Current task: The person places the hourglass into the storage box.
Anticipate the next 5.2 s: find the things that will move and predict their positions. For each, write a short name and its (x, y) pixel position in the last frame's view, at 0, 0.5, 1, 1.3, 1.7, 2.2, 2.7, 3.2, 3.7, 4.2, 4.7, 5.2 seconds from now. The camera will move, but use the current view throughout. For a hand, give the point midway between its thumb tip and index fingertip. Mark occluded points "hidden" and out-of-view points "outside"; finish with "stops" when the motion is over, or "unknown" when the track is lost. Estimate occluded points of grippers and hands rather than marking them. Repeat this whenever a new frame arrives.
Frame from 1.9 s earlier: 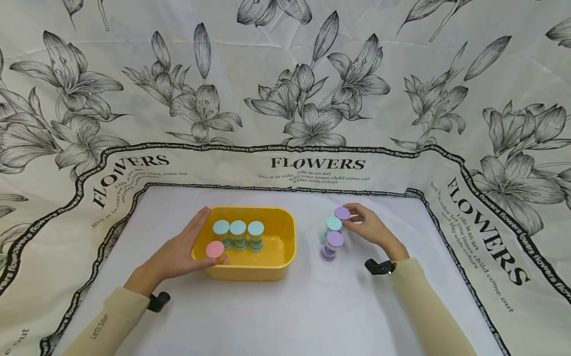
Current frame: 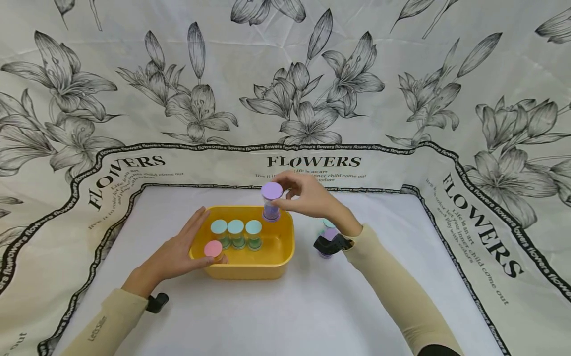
purple hourglass: (271, 201) (249, 227) (239, 238) (239, 246) (237, 250) stops
purple hourglass: (329, 240) (329, 240) (329, 240) (329, 240) (329, 240) (329, 240) (329, 240) (329, 240) (329, 240) (327, 242) (323, 241) (312, 223)
right hand: (281, 194) (258, 220) (248, 231) (248, 241) (247, 246) (243, 243) (269, 210) (333, 202) (347, 230) (339, 239) (336, 238) (327, 223)

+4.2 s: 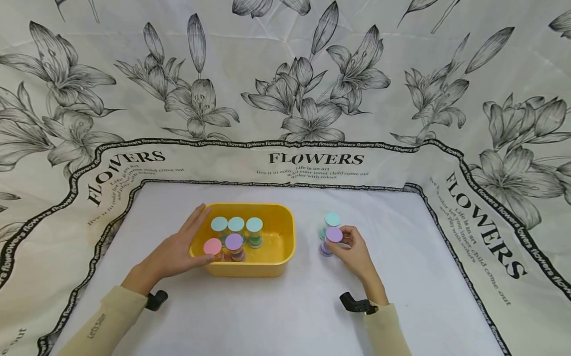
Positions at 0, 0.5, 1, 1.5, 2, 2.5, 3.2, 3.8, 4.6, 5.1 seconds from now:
purple hourglass: (330, 242) (326, 242) (317, 225) (295, 214) (269, 223) (255, 233) (251, 245) stops
right hand: (341, 237) (337, 237) (329, 221) (305, 209) (279, 217) (267, 229) (261, 242) (262, 245) (258, 243) (265, 225)

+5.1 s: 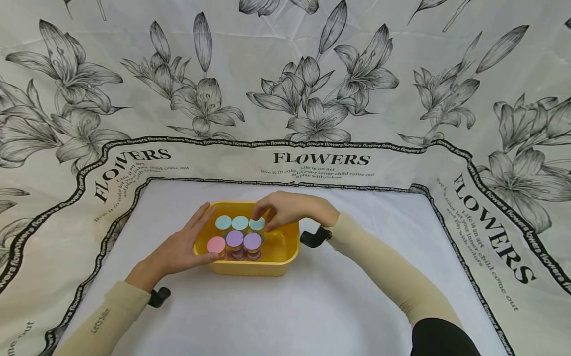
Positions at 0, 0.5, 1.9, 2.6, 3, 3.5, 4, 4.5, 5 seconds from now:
mint green hourglass: (335, 226) (335, 226) (331, 231) (317, 209) (305, 195) (283, 199) (268, 210) (265, 229) (262, 242)
right hand: (269, 225) (312, 199) (342, 223) (329, 200) (320, 182) (300, 185) (285, 197) (277, 219) (276, 231)

